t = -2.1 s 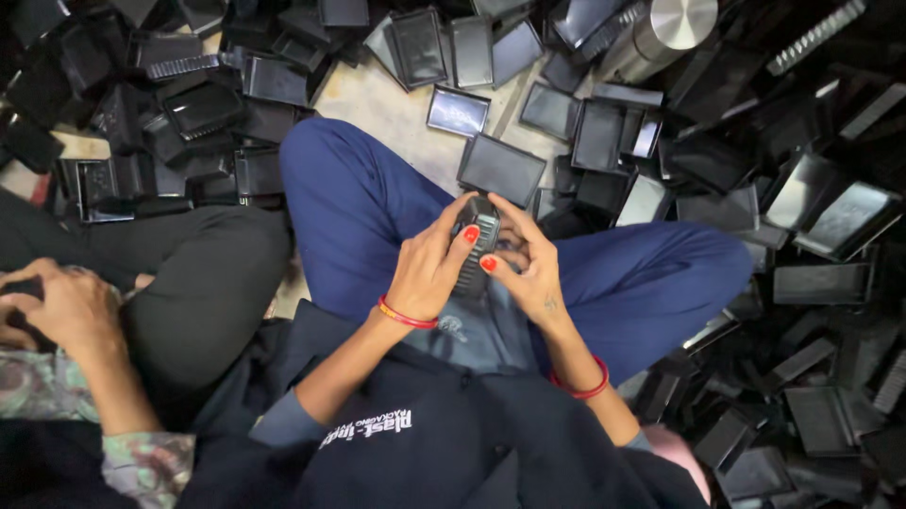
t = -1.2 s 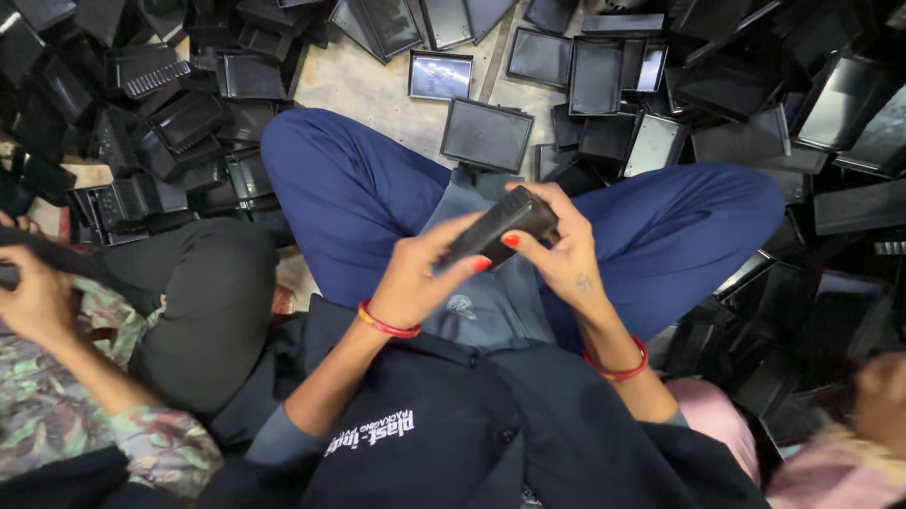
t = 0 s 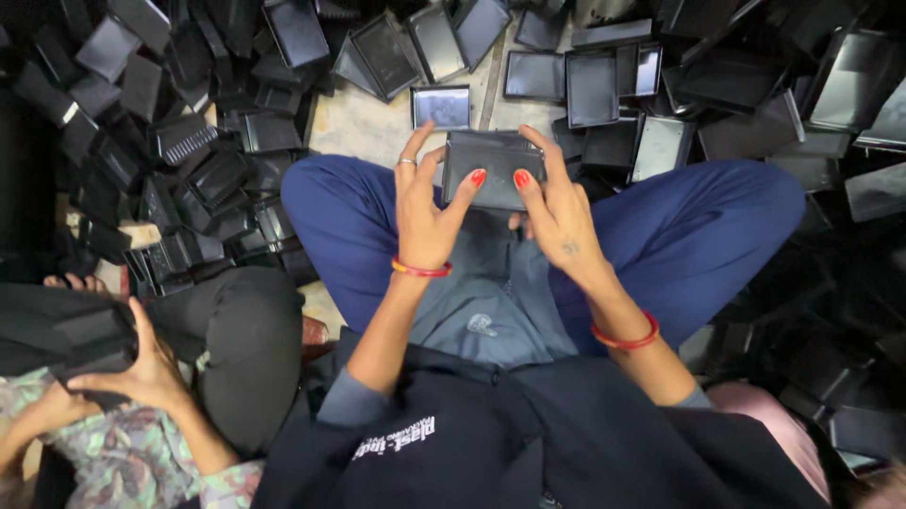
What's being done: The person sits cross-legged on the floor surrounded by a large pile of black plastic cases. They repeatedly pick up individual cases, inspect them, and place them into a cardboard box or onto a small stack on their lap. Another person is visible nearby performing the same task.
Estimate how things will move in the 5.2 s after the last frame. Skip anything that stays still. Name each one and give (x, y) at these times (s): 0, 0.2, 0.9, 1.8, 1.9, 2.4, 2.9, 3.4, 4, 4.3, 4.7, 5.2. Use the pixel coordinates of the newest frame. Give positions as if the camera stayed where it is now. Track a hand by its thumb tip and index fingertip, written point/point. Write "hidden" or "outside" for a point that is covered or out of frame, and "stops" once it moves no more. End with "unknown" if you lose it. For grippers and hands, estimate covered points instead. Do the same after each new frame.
black plastic case: (493, 171) (489, 164) (502, 218) (494, 210) (497, 195) (509, 190) (519, 190) (526, 196) (517, 210) (535, 215) (596, 234) (558, 259)
stack of black plastic cases: hidden hidden (498, 171) (490, 160) (483, 144) (476, 159) (485, 164) (492, 163) (492, 166) (512, 163) (548, 194) (518, 219)
left hand: (474, 182)/(449, 153) (478, 167)/(439, 120) (449, 158)/(480, 155) (482, 213)/(486, 191) (490, 202)/(491, 182) (500, 182)/(485, 164) (432, 205)/(479, 170) (453, 181)/(506, 150) (462, 173)/(506, 154) (475, 163)/(510, 152) (499, 176)/(512, 175) (478, 208)/(489, 190)
right hand: (521, 177)/(530, 130) (516, 164)/(531, 119) (551, 166)/(542, 155) (515, 116)/(503, 100) (487, 144)/(472, 108) (495, 161)/(481, 129) (502, 129)/(495, 117) (514, 141)/(506, 135) (527, 148)/(508, 152) (562, 158)/(531, 171) (604, 201)/(573, 204) (586, 227)/(552, 234)

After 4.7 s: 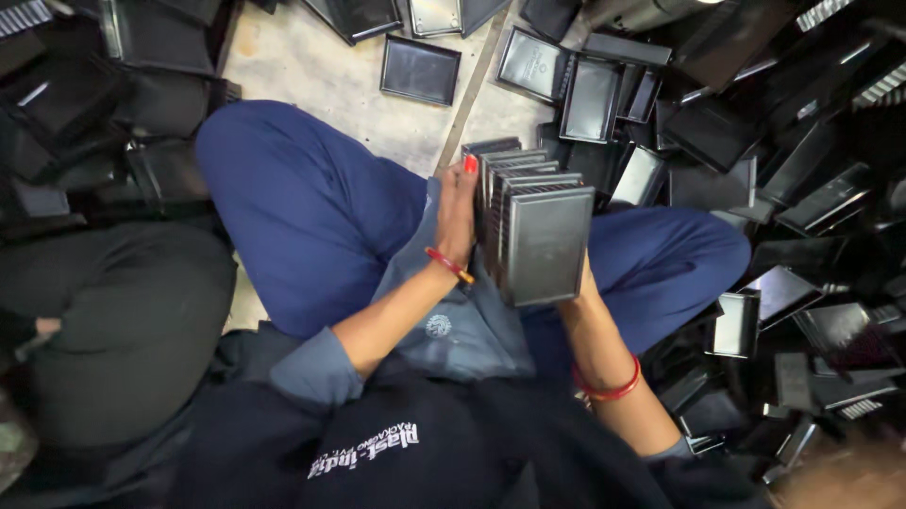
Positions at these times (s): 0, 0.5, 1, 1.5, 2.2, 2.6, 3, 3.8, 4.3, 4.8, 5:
black plastic case: (548, 246) (512, 269) (439, 327) (370, 341) (299, 412) outside hidden hidden hidden hidden hidden
stack of black plastic cases: (512, 198) (483, 222) (444, 257) (375, 271) (297, 417) outside hidden hidden hidden hidden hidden
black ribbed case base: hidden hidden hidden hidden hidden hidden hidden hidden (423, 80) (388, 118) (405, 160)
left hand: (465, 168)/(473, 165) (447, 209)/(453, 183) (398, 235)/(439, 223) (350, 283)/(398, 262) (247, 366)/(279, 282) outside unknown
right hand: (559, 212)/(528, 208) (541, 238)/(504, 237) (503, 281)/(470, 240) (464, 347)/(439, 253) (362, 458)/outside outside (135, 474)/outside (419, 193)/(410, 127) (397, 211)/(389, 167) (417, 144)/(435, 106) (426, 136)/(410, 99)

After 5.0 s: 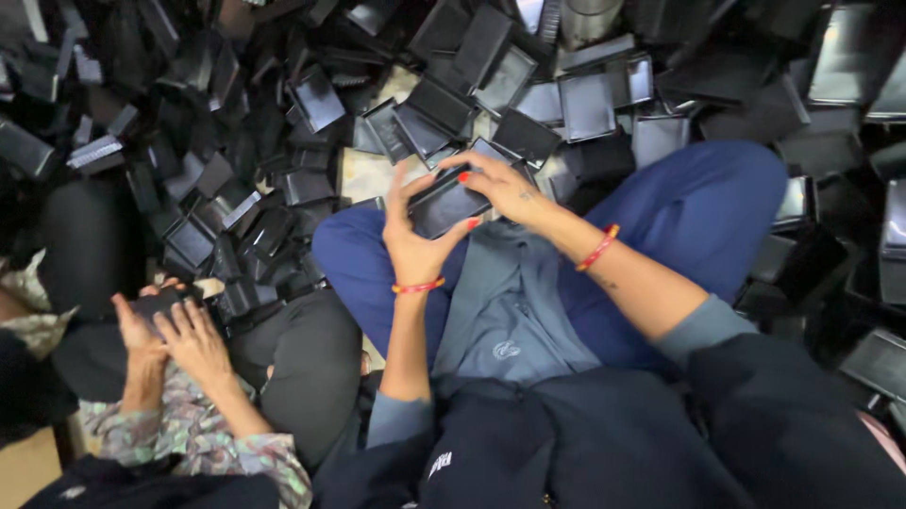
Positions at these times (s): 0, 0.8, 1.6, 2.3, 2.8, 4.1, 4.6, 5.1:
black ribbed case base: (447, 202) (421, 185) (463, 228) (458, 221) (458, 206) (394, 191) (411, 181) (455, 193)
black plastic case lid: (439, 107) (432, 103) (470, 199) (470, 217) (468, 202) (394, 187) (410, 178) (455, 193)
black ribbed case base: hidden hidden hidden hidden hidden hidden (467, 165) (509, 76)
left hand: (473, 221)/(410, 167) (380, 183)/(416, 152) (452, 201)/(465, 180) (447, 201)/(439, 173) (478, 216)/(446, 180) (382, 203)/(359, 186) (390, 181)/(378, 163) (447, 173)/(441, 157)
right hand: (459, 181)/(440, 160) (444, 139)/(449, 111) (481, 215)/(473, 149) (476, 214)/(456, 167) (478, 205)/(462, 171) (473, 203)/(457, 175) (477, 184)/(469, 152) (498, 100)/(519, 67)

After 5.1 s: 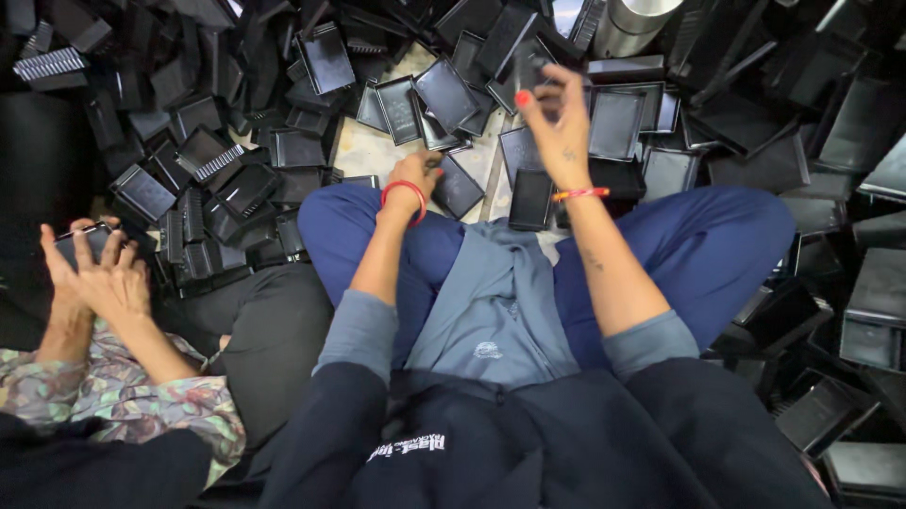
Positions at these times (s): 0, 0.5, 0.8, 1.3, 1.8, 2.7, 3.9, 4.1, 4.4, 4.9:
black ribbed case base: (532, 78) (431, 151) (428, 167) (465, 186) (482, 203) (474, 190) (453, 198) stops
black plastic case lid: hidden hidden (472, 71) (503, 164) (497, 200) (475, 184) (453, 195) stops
black ribbed case base: hidden hidden hidden hidden hidden hidden (507, 143) (536, 132) (530, 131) (520, 125)
black plastic case lid: (399, 110) (399, 110) (399, 110) (399, 110) (399, 110) (399, 110) (399, 110) (399, 110) (407, 113) (425, 125)
left hand: (448, 163)/(443, 146) (412, 148)/(440, 142) (399, 151)/(445, 142) (437, 167)/(481, 170) (466, 183)/(480, 177) (464, 192)/(450, 167) (479, 176)/(478, 156) (445, 132)/(422, 115) (444, 145)/(387, 93) (425, 160)/(405, 107)
right hand: (517, 100)/(543, 72) (452, 141)/(456, 110) (466, 102)/(471, 54) (486, 203)/(501, 160) (493, 175)/(494, 135) (496, 156)/(510, 171) (528, 135)/(493, 136) (562, 119)/(516, 122) (554, 113)/(517, 117) (510, 134)/(530, 80)

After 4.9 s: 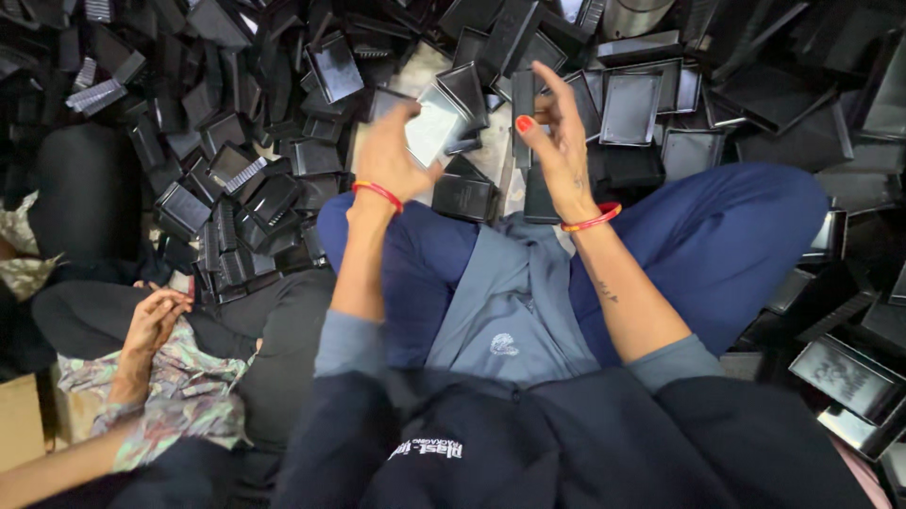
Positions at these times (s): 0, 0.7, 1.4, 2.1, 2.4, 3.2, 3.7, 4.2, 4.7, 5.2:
black ribbed case base: (524, 117) (496, 166) (494, 171) (462, 159) (461, 192) (450, 190) stops
black plastic case lid: (433, 124) (466, 182) (483, 169) (462, 154) (461, 189) (449, 187) stops
black plastic case lid: (464, 96) (464, 96) (464, 96) (464, 96) (464, 96) (455, 116) (554, 172) (558, 177) (539, 191) (528, 209)
black ribbed case base: hidden hidden hidden hidden hidden hidden (330, 76) (329, 99) (511, 195) (516, 212)
left hand: (437, 159)/(414, 108) (435, 143)/(449, 114) (475, 134)/(463, 96) (451, 151)/(428, 123) (455, 183)/(435, 159) (462, 158)/(440, 129) (398, 72)/(310, 61) (354, 95)/(299, 87) (510, 191)/(508, 159) (506, 187)/(502, 162)
right hand: (518, 127)/(536, 69) (511, 142)/(500, 111) (495, 145)/(495, 118) (479, 161)/(481, 144) (475, 184)/(477, 169) (461, 122)/(450, 63) (554, 153)/(544, 114) (579, 135)/(547, 128) (549, 162)/(520, 141) (512, 190)/(494, 163)

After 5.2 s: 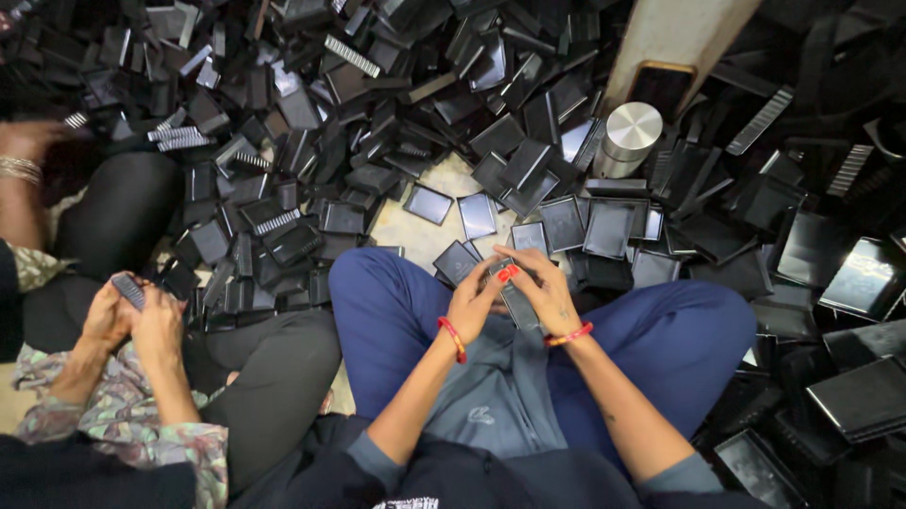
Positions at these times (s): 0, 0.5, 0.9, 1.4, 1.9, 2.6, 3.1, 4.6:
black plastic case lid: (520, 294) (493, 282) (479, 268) (466, 270) stops
black ribbed case base: (510, 294) (493, 284) (479, 270) (466, 272) stops
black plastic case lid: (477, 216) (477, 216) (477, 216) (477, 216) (475, 211) (581, 219) (562, 224) (533, 257)
black ribbed case base: hidden hidden hidden hidden hidden (454, 167) (493, 176) (517, 261)
left hand: (502, 276)/(501, 257) (497, 276)/(493, 254) (472, 276)/(455, 241) (454, 269)/(434, 253) (447, 242)/(443, 226) (469, 171)/(465, 165) (494, 190)/(477, 178) (536, 273)/(526, 240)
right hand: (509, 275)/(497, 251) (506, 282)/(497, 281) (489, 289)/(490, 268) (477, 275)/(491, 271) (469, 234)/(486, 219) (603, 247)/(609, 212) (579, 240)/(578, 211) (530, 242)/(533, 215)

